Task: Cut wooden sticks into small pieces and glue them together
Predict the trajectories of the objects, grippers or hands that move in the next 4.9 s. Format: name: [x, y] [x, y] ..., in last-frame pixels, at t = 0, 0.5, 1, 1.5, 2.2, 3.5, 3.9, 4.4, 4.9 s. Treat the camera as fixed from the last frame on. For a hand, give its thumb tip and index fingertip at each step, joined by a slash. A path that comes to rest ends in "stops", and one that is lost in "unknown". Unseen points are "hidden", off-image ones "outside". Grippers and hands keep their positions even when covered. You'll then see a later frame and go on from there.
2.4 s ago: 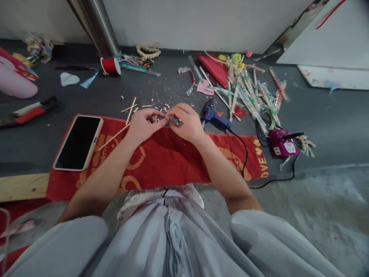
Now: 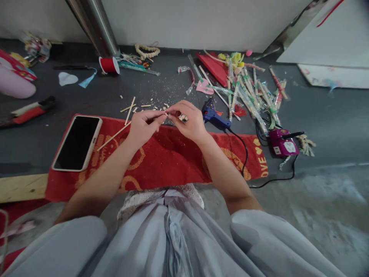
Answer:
blue hot glue gun: [210, 115] [210, 115] [210, 115] [208, 110] [214, 100] [192, 105] [193, 105] [192, 105] [195, 104]
small wooden stick assembly: [166, 114] [167, 114] [167, 114] [163, 113] [162, 112] [154, 106] stops
left hand: [166, 118]/[167, 117] [168, 117]/[167, 116] [170, 118]/[165, 120] [166, 116]/[161, 117] [164, 114]/[158, 118] [157, 104]/[152, 112] stops
right hand: [168, 115]/[166, 113] [169, 118]/[164, 115] [170, 119]/[165, 118] [212, 112]/[216, 108] [212, 110]/[214, 106] [200, 110]/[188, 124] [200, 110]/[192, 126] stops

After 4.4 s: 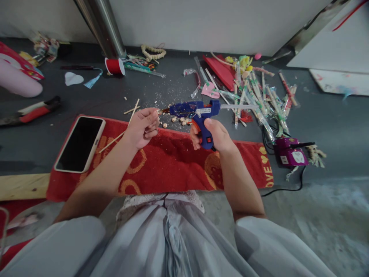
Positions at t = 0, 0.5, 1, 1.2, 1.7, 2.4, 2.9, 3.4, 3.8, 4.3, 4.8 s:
blue hot glue gun: [198, 112] [200, 111] [199, 111] [199, 112] [199, 112] [203, 112] [225, 110] [219, 125] [225, 128] stops
small wooden stick assembly: [159, 111] [158, 111] [158, 111] [159, 111] [160, 112] [160, 112] [159, 110] [162, 112] [162, 113] [165, 115] [174, 121]
small cut wooden piece: hidden hidden hidden hidden hidden hidden [194, 116] [194, 116] [194, 116] [192, 114] [183, 121]
left hand: [161, 110]/[155, 117] [160, 110]/[156, 115] [161, 111]/[157, 115] [161, 112]/[156, 115] [162, 113]/[157, 114] [162, 114]/[158, 114] [161, 112]/[157, 113] [164, 114]/[159, 115] [165, 115]/[160, 116] [167, 118]/[163, 119] [176, 124]/[171, 124]
right hand: [205, 118]/[197, 133] [208, 118]/[197, 133] [207, 118]/[196, 133] [207, 118]/[196, 133] [206, 119]/[198, 135] [208, 118]/[199, 132] [215, 118]/[223, 113] [219, 126]/[222, 117] [200, 117]/[198, 118] [197, 118]/[195, 119] [185, 125]/[186, 124]

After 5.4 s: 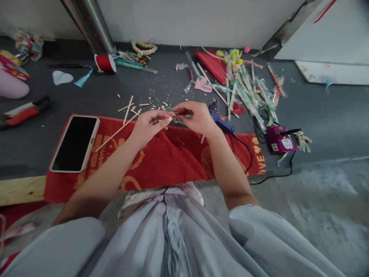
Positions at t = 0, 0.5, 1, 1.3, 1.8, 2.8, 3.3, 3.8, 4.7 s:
small wooden stick assembly: [170, 119] [170, 117] [168, 116] [169, 116] [167, 114] [169, 115] [170, 115] [166, 113] [164, 111]
left hand: [173, 121]/[170, 120] [172, 120]/[169, 118] [171, 117]/[167, 116] [173, 119]/[168, 117] [169, 115]/[167, 115] [172, 118]/[169, 117] [172, 119]/[169, 117] [165, 112]/[163, 112] [165, 109]/[164, 113]
right hand: [176, 116]/[172, 114] [177, 113]/[172, 109] [176, 112]/[173, 107] [175, 111]/[171, 111] [174, 111]/[173, 115] [172, 117]/[172, 119] [171, 117]/[173, 123] [172, 116]/[172, 120] [176, 111]/[172, 111]

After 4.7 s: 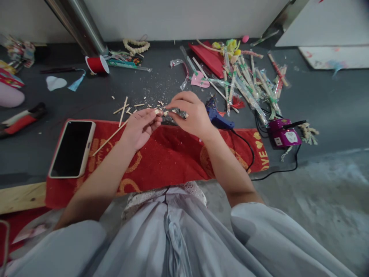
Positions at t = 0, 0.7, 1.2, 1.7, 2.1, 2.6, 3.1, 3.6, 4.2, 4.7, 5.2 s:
small wooden stick assembly: [157, 112] [160, 114] [164, 116] [164, 117] [163, 116] [163, 117] [158, 111] [160, 119] [160, 115] stops
small cut wooden piece: [165, 112] [163, 113] hidden hidden hidden hidden [164, 114] [161, 119] hidden hidden [165, 114]
left hand: [158, 109]/[158, 113] [163, 114]/[160, 116] [166, 118]/[162, 119] [168, 118]/[162, 120] [167, 117]/[160, 120] [166, 118]/[160, 121] [159, 113]/[156, 113] [159, 123]/[160, 119] [157, 122]/[163, 116] [159, 120]/[161, 115] [159, 117]/[160, 114]
right hand: [170, 111]/[166, 110] [167, 113]/[165, 113] [166, 117]/[164, 120] [167, 117]/[165, 120] [167, 115]/[164, 119] [166, 116]/[164, 120] [165, 111]/[165, 114] [161, 118]/[163, 120] [161, 117]/[163, 119] [161, 119]/[160, 116] [170, 108]/[170, 112]

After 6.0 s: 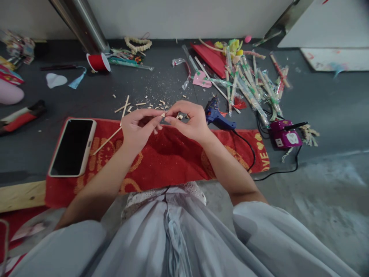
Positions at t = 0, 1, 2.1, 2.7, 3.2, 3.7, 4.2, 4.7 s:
left hand: [162, 117]/[163, 113] [157, 117]/[159, 105] [165, 122]/[163, 111] [166, 119]/[164, 116] [167, 123]/[161, 121] [168, 121]/[161, 121] [169, 121]/[163, 120] [168, 118]/[165, 122]

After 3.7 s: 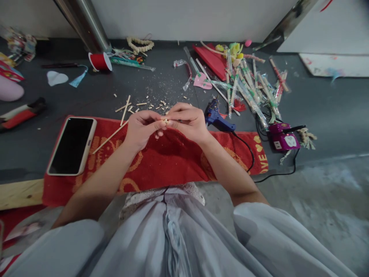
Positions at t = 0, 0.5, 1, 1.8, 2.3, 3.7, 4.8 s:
left hand: [170, 121]/[162, 121] [170, 121]/[164, 120] [169, 118]/[166, 122] [168, 120]/[166, 122] [165, 121]/[164, 117] [164, 121]/[162, 113] [166, 117]/[159, 112]
right hand: [166, 123]/[159, 120] [169, 118]/[163, 116] [167, 119]/[167, 120] [169, 118]/[168, 122] [168, 119]/[166, 117] stops

